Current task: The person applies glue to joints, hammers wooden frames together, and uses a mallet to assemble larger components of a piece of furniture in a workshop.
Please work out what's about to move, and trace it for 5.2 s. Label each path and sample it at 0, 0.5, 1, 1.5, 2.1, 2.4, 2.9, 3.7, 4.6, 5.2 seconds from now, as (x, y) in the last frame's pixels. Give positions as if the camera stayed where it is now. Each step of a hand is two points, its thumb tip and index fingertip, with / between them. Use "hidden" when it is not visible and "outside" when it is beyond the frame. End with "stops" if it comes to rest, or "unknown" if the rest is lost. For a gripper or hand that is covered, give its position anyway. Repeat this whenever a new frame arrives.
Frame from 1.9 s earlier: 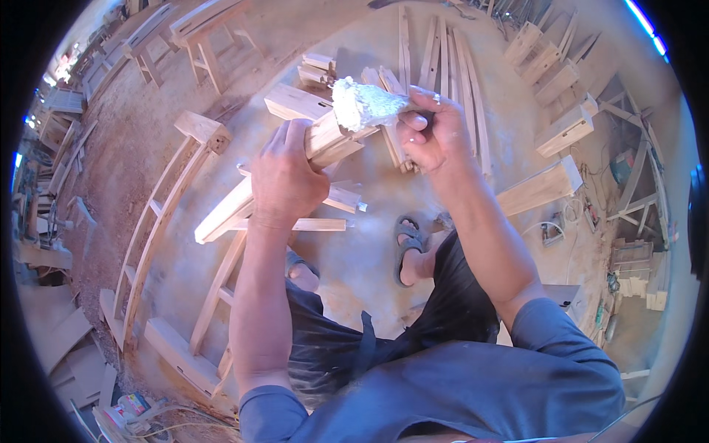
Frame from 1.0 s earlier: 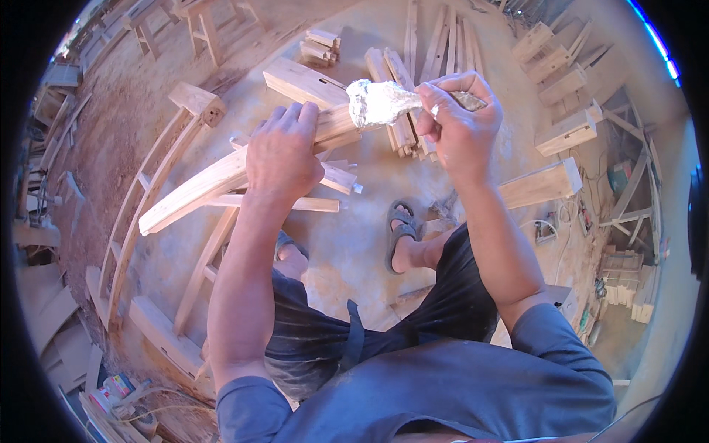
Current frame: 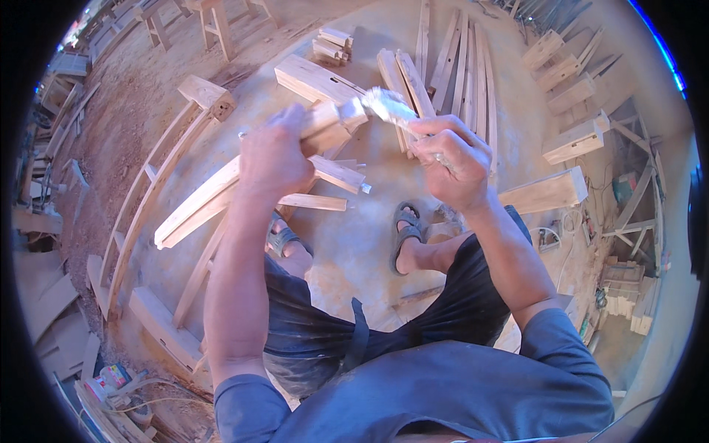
glue brush: (408, 120) (419, 100) (381, 116) (405, 105) (500, 115) (503, 226) (476, 249) hidden hidden hidden
curved wooden rail with tenons: (246, 168) (241, 163) (245, 167) (249, 166) (270, 104) (221, 136) (235, 149) (235, 105) (111, 387) (138, 429)
hammer with wooden handle: (420, 295) (420, 295) (420, 295) (420, 295) (420, 295) (420, 295) (420, 295) hidden (493, 254) (431, 213)
left hand: (299, 151)/(301, 124) (288, 141)/(293, 110) (303, 144)/(305, 121) (303, 144)/(304, 117) (276, 136)/(270, 94) (245, 136)/(218, 91) (247, 130)/(218, 98) (251, 115)/(236, 93) (88, 385)/(70, 385) (123, 430)/(119, 442)
right hand: (421, 143)/(427, 148) (430, 127)/(434, 131) (401, 151)/(400, 158) (419, 130)/(426, 133) (512, 126)/(517, 117) (507, 227)/(509, 226) (486, 248)/(487, 246) (437, 297)/(436, 303) (491, 261)/(492, 265) (404, 214)/(396, 201)

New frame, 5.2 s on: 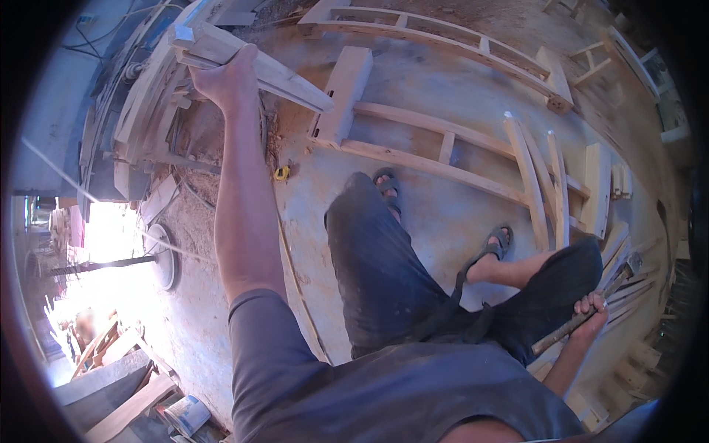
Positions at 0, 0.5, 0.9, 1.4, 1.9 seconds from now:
curved wooden rail with tenons: (259, 70) (271, 51) (269, 51) (289, 55) (287, 24)
hammer with wooden handle: (587, 313) (602, 297) (603, 283) (497, 140) outside
left hand: (252, 44)/(208, 38) (263, 37)/(238, 29) (257, 43)/(245, 30) (266, 34)/(265, 25) (290, 22)/(284, 10)
right hand: (596, 298)/(598, 289) (608, 283)/(607, 276) (607, 271)/(606, 264) (484, 149)/(489, 133) unknown

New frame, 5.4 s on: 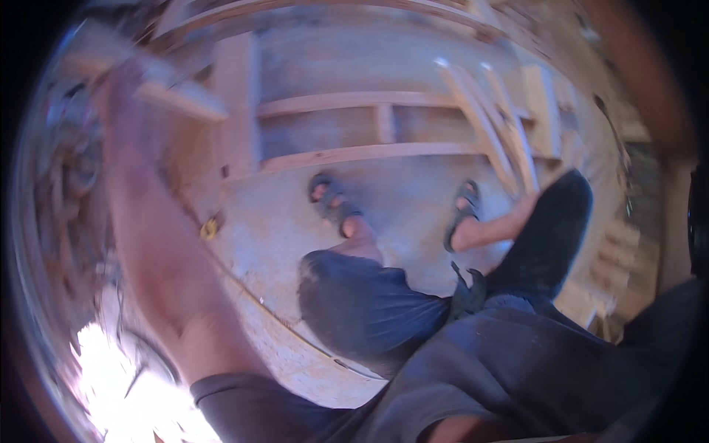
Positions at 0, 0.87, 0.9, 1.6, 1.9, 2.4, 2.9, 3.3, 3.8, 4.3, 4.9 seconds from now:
curved wooden rail with tenons: (150, 80) (137, 129) stops
curved wooden rail with tenons: (480, 122) (480, 122) (480, 122) (466, 139) (473, 134) (593, 113) hidden (89, 329) (437, 60) (480, 193) (456, 308)
hammer with wooden handle: hidden (595, 246) (595, 246) (603, 240) (606, 238) (593, 238) (590, 205) (592, 195) (581, 195) (535, 189) (532, 254)
left hand: (132, 62)/(134, 61) (294, 62)/(286, 68) (304, 53)/(295, 59) (468, 131)/(453, 130) (466, 121)/(458, 117) (577, 91)/(567, 63) unknown
right hand: outside (608, 224)/(607, 233) (605, 223)/(604, 232) (608, 236)/(604, 228) (609, 225)/(608, 220) (600, 227)/(602, 234) (596, 195)/(596, 203) (595, 187)/(598, 194) (587, 182)/(580, 169) (580, 159)/(557, 114) (570, 247)/(568, 152)

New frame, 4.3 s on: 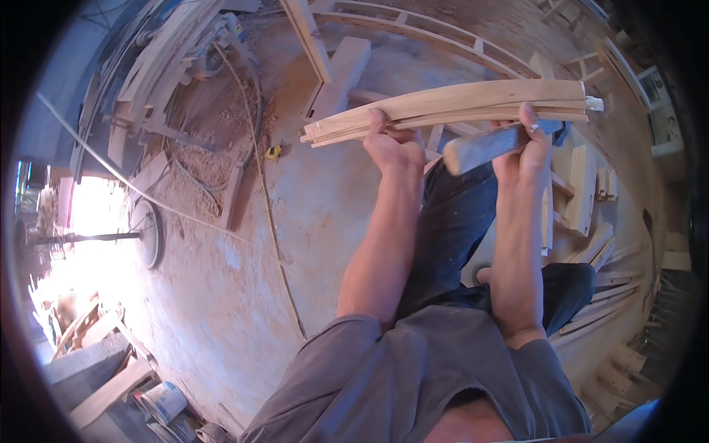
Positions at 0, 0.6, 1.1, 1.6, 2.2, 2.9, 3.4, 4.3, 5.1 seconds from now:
curved wooden rail with tenons: (449, 107) (387, 93) (258, 68) (253, 77) (243, 93) (263, 51) (247, 49) (226, 48) (291, 58)
hammer with wooden handle: (504, 142) (455, 104) (446, 120) (441, 133) (433, 133) (426, 132) (377, 48) (341, 19) (525, 102)
left hand: (369, 112)/(379, 105) (417, 110)/(425, 74) (248, 62)/(233, 52) (236, 73)/(215, 74) (221, 83)/(202, 92) (250, 41)/(232, 44) (284, 29)/(258, 35) (286, 37)/(261, 42) (280, 53)/(261, 61)
right hand: (526, 106)/(524, 95) (453, 68)/(461, 49) (430, 106)/(437, 90) (434, 116)/(434, 110) (421, 119)/(422, 114) (412, 127)/(413, 117) (352, 63)/(365, 45) (274, 14)/(288, 8) (505, 99)/(510, 94)

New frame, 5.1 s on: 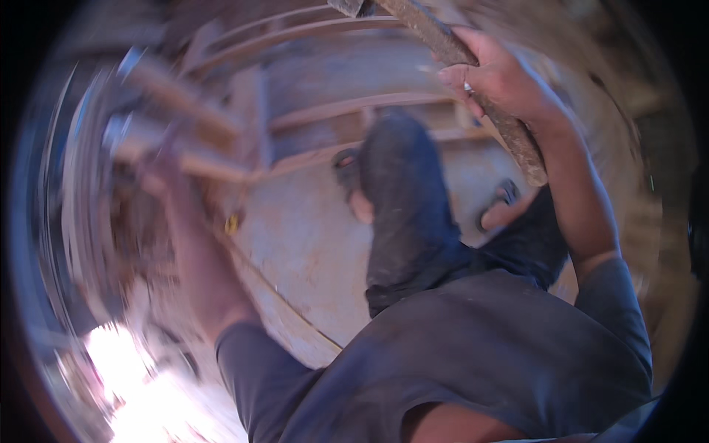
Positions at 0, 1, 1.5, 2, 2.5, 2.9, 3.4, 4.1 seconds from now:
curved wooden rail with tenons: hidden (489, 117) (480, 112) (542, 87) (583, 81) (593, 90) (593, 90) (587, 83)
hammer with wooden handle: (460, 61) (604, 200) (607, 188) (606, 195) (606, 202) stops
left hand: (173, 134)/(161, 153) (497, 116)/(476, 101) (480, 97)/(474, 97) (539, 68)/(536, 70) (574, 76)/(575, 65) (585, 86)/(588, 75) (585, 85)/(586, 78) (586, 80)/(575, 66)
right hand: (438, 71)/(436, 57) (606, 191)/(598, 191) (611, 186)/(600, 185) (609, 188)/(602, 186) (609, 195)/(602, 191) (612, 203)/(605, 196) (611, 207)/(606, 201) (609, 201)/(605, 195)

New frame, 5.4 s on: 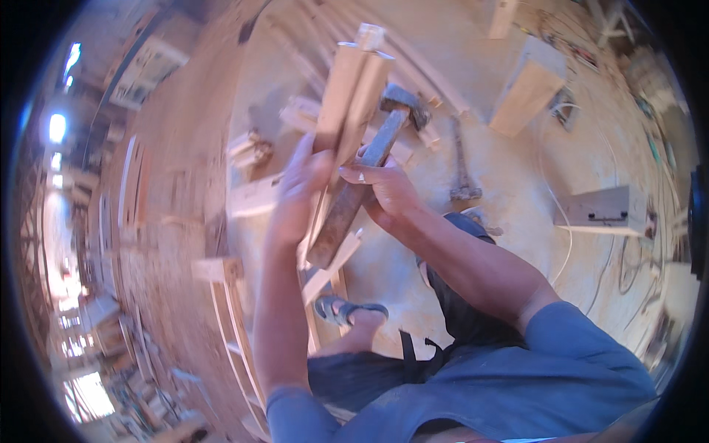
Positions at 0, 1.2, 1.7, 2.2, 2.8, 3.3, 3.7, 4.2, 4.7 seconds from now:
curved wooden rail with tenons: (338, 138) (216, 171) (246, 177) (228, 165) (299, 196) (305, 205) (313, 198) (214, 184) (223, 187)
hammer with wooden handle: (363, 177) (378, 179) (383, 180) (380, 186) (356, 184) (347, 211) (349, 198) (368, 178) (377, 185)
left hand: (329, 163)/(334, 147) (217, 149)/(200, 149) (223, 147)/(208, 153) (242, 156)/(228, 152) (292, 185)/(286, 172) (300, 190)/(295, 182) (257, 143)/(265, 134) (228, 170)/(214, 170) (232, 172)/(217, 174)
right hand: (347, 174)/(358, 157) (363, 166)/(353, 161) (366, 171)/(361, 164) (363, 178)/(358, 176) (340, 176)/(344, 175) (326, 220)/(324, 205) (341, 221)/(338, 192) (351, 182)/(347, 165) (356, 180)/(354, 170)

